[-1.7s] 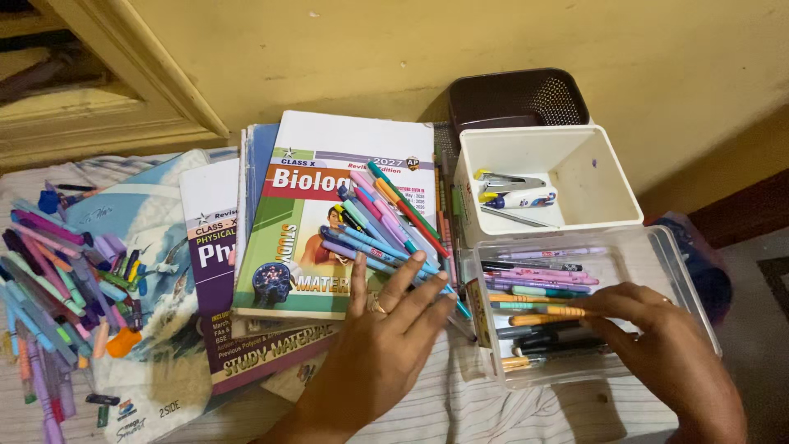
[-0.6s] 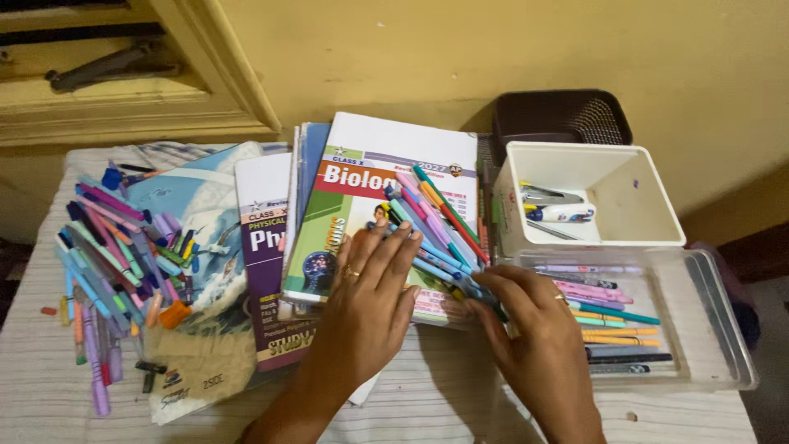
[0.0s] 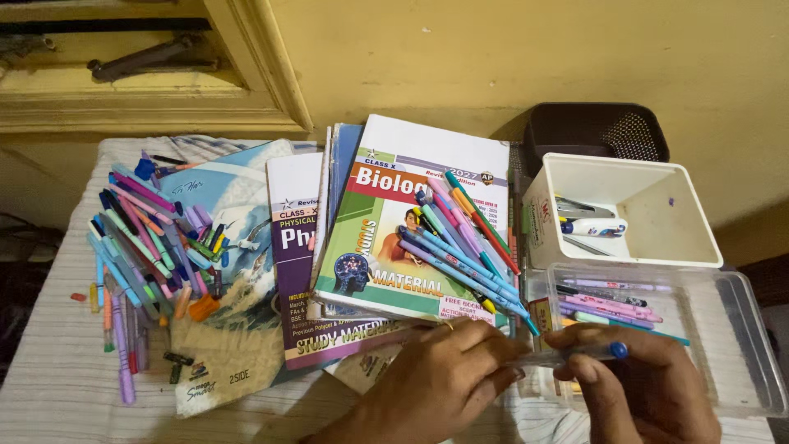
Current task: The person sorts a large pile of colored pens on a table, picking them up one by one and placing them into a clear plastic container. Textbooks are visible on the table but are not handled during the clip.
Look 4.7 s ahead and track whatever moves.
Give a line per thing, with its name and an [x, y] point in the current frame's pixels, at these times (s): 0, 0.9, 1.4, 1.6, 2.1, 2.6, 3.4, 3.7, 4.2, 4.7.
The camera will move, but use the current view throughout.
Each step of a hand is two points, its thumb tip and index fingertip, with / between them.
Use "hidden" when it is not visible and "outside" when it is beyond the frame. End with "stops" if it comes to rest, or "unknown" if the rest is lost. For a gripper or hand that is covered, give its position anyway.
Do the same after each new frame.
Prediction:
clear pen with blue cap: [570, 355] [630, 326] [645, 356] [645, 356] hidden hidden hidden hidden hidden hidden
bunch of mostly blue and pink pens: [466, 247] [466, 247] [453, 230] [437, 225] [365, 224] [210, 245] [243, 266] stops
small dark blue pen cap: hidden hidden hidden hidden hidden hidden hidden hidden [129, 432] [121, 410]
left hand: [505, 388]/[511, 354] [449, 270]/[434, 219] [440, 263]/[422, 207] [423, 252]/[403, 195] [366, 260]/[336, 207] [207, 273]/[173, 243] [236, 277]/[209, 245] [156, 306]/[126, 272] [96, 373]/[89, 359] [131, 411]/[117, 397]
right hand: [582, 356]/[594, 338] [615, 327]/[613, 297] [464, 268]/[499, 214] [433, 262]/[470, 203] [384, 260]/[389, 203] [236, 274]/[224, 215] [528, 289]/[537, 250] [411, 309]/[401, 273] [307, 300]/[303, 258] [306, 297]/[306, 259]

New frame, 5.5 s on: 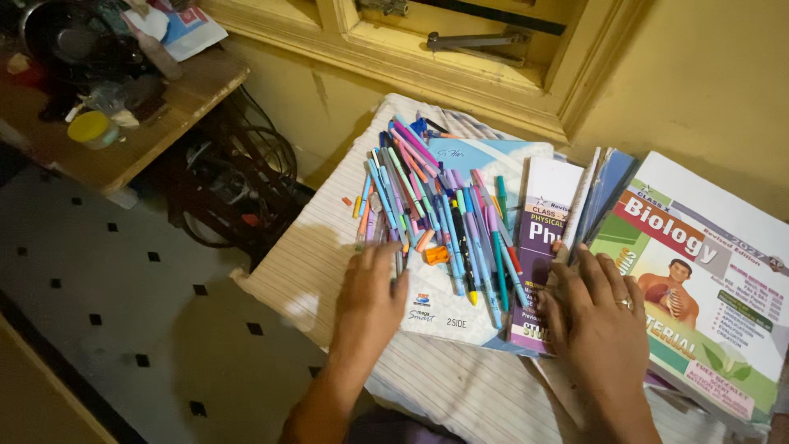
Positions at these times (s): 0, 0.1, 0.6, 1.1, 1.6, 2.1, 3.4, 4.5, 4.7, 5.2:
light blue pen with pink cap: hidden hidden hidden [520, 203] [543, 240] [621, 243] [524, 278] [528, 273] [555, 285] outside
left hand: [408, 273]/[395, 246] [436, 269]/[425, 237] [492, 266]/[487, 221] [491, 265]/[488, 219] [493, 264]/[488, 223] [493, 266]/[489, 227] [496, 265]/[496, 229] [469, 255]/[467, 217] [483, 267]/[494, 238] [609, 325]/[620, 277]
right hand: [547, 296]/[560, 266] [540, 296]/[555, 265] [506, 245]/[516, 231] [530, 237]/[535, 241] [552, 257]/[534, 246] [595, 287]/[579, 271] [520, 313]/[524, 294] [551, 319]/[543, 298] [543, 328]/[537, 300] outside

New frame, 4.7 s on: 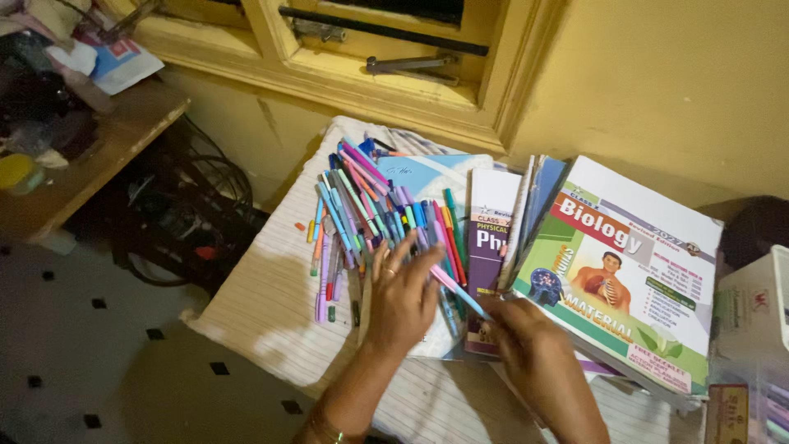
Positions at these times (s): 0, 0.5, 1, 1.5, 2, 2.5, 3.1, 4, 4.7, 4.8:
clear plastic container: [755, 402] [755, 402] [755, 402] [755, 402] outside stops
Biology textbook stack: [619, 269] [619, 269] [619, 269] [619, 269] [619, 269] [619, 269] [619, 269] [591, 263] stops
light blue pen with pink cap: [459, 291] outside outside outside stops
small bunch of assorted pens: hidden hidden [717, 370] [717, 370] [717, 370] [717, 370] [717, 370] [717, 370] [689, 310] [689, 309]
left hand: [436, 276]/[441, 247] [553, 317]/[557, 271] [558, 320]/[561, 282] [556, 320]/[561, 284] [557, 320]/[560, 283] [558, 321]/[561, 283] [552, 323]/[549, 282] [522, 342]/[524, 296] stops
right hand: [495, 328]/[488, 302] outside outside outside outside/[776, 410] outside [693, 431]/[754, 392] [631, 329]/[659, 289] [689, 318]/[697, 281] [693, 320]/[696, 282]

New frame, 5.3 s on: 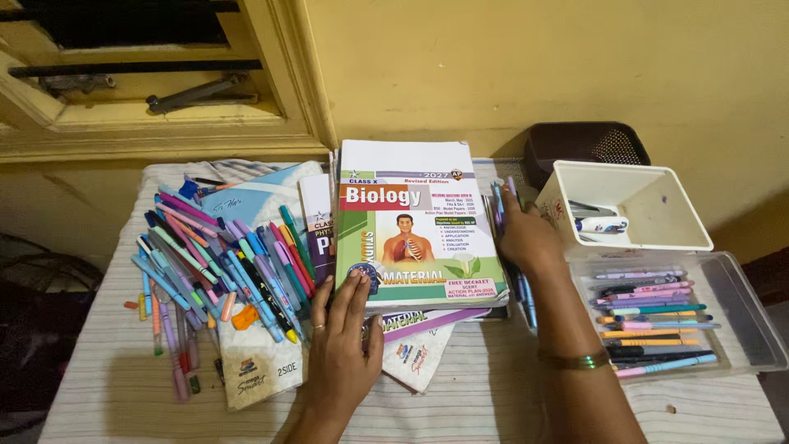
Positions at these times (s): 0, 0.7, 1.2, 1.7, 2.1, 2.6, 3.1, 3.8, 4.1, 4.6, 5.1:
clear plastic container: [676, 316] [676, 316] [676, 316] [676, 316] [676, 316] [676, 316] [676, 316] [676, 316] [655, 312] [594, 307] [594, 307]
small bunch of assorted pens: [508, 228] [502, 220] [520, 214] [303, 245] [281, 239] [276, 219] [276, 219] [276, 219] [276, 219] [276, 219] hidden
purple pen: hidden hidden hidden hidden [328, 248] [359, 210] [525, 231] [642, 284] [642, 284] [642, 284] hidden
pink patterned pen: hidden hidden hidden [320, 302] [299, 314] stops
left hand: [379, 323]/[362, 281] [376, 322]/[361, 279] [377, 324]/[358, 279] [237, 242]/[215, 217] [259, 234]/[237, 208] [281, 249]/[266, 222] [301, 259]/[290, 228] [309, 268]/[304, 243] [310, 268]/[307, 242] [303, 264]/[303, 240] [279, 255]/[280, 231]
right hand: [509, 233]/[508, 188] [502, 225]/[517, 190] [511, 204]/[527, 154] [281, 236]/[285, 187] [275, 220]/[286, 214] [341, 168]/[319, 183] [470, 248]/[485, 225] [684, 306]/[694, 269] [757, 311]/[779, 296] [681, 289]/[694, 270] [310, 346]/[304, 312]

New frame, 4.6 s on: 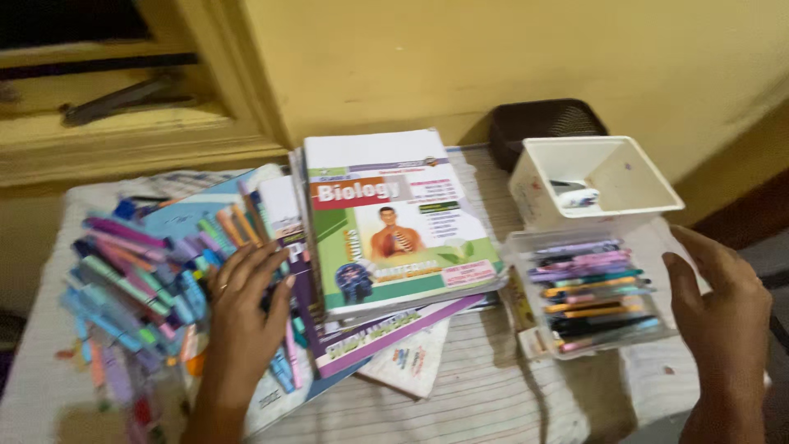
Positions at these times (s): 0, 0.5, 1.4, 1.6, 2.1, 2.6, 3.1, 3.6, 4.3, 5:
pink patterned pen: [297, 339] [297, 339] [282, 306] [319, 298] [614, 259] [605, 258] [596, 259] stops
orange pen: [244, 222] [244, 222] [244, 222] [244, 222] [244, 222] [244, 222] [244, 222] [237, 218] [436, 211] [598, 272]
left hand: [288, 279]/[284, 253] [260, 272]/[257, 246] [266, 273]/[266, 244] [269, 270]/[264, 244] [280, 273]/[275, 247] [278, 276]/[273, 250] [240, 278]/[240, 243] [259, 274]/[249, 244] [293, 277]/[236, 224] [279, 274]/[237, 227]
right hand: [669, 257]/[679, 236] [309, 369]/[299, 333] [294, 334]/[289, 291] [340, 345]/[338, 283] [658, 273]/[657, 266] [618, 279]/[612, 259] [373, 302]/[358, 275] [248, 227]/[253, 210] [473, 237]/[476, 223] [632, 268]/[632, 259]

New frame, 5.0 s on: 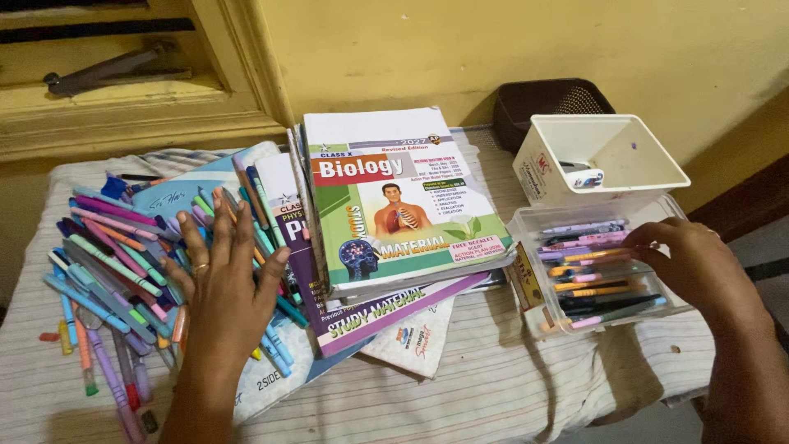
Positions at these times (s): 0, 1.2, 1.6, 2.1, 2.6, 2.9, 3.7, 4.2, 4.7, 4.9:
gray-green pen with blue cap: [261, 197] [262, 187] [524, 128] [601, 237] [592, 231] stops
pen with lavender cap: [244, 183] [244, 183] [244, 183] [244, 183] [244, 183] [244, 183] [237, 174] [486, 158] [597, 249] [587, 247]
left hand: [286, 253]/[242, 206] [254, 241]/[209, 201] [251, 245]/[210, 202] [254, 248]/[223, 210] [257, 245]/[222, 207] [244, 248]/[203, 200] [240, 247]/[203, 205] [223, 255]/[210, 195] [220, 260]/[229, 198] [227, 260]/[228, 196]
right hand: [632, 249]/[632, 241] [297, 204]/[300, 188] [506, 149]/[501, 148] [637, 232]/[641, 221] [633, 208]/[638, 201] [442, 223]/[435, 200] [239, 184]/[263, 171] [502, 185]/[502, 168] [622, 251]/[613, 244] [617, 243]/[609, 233]

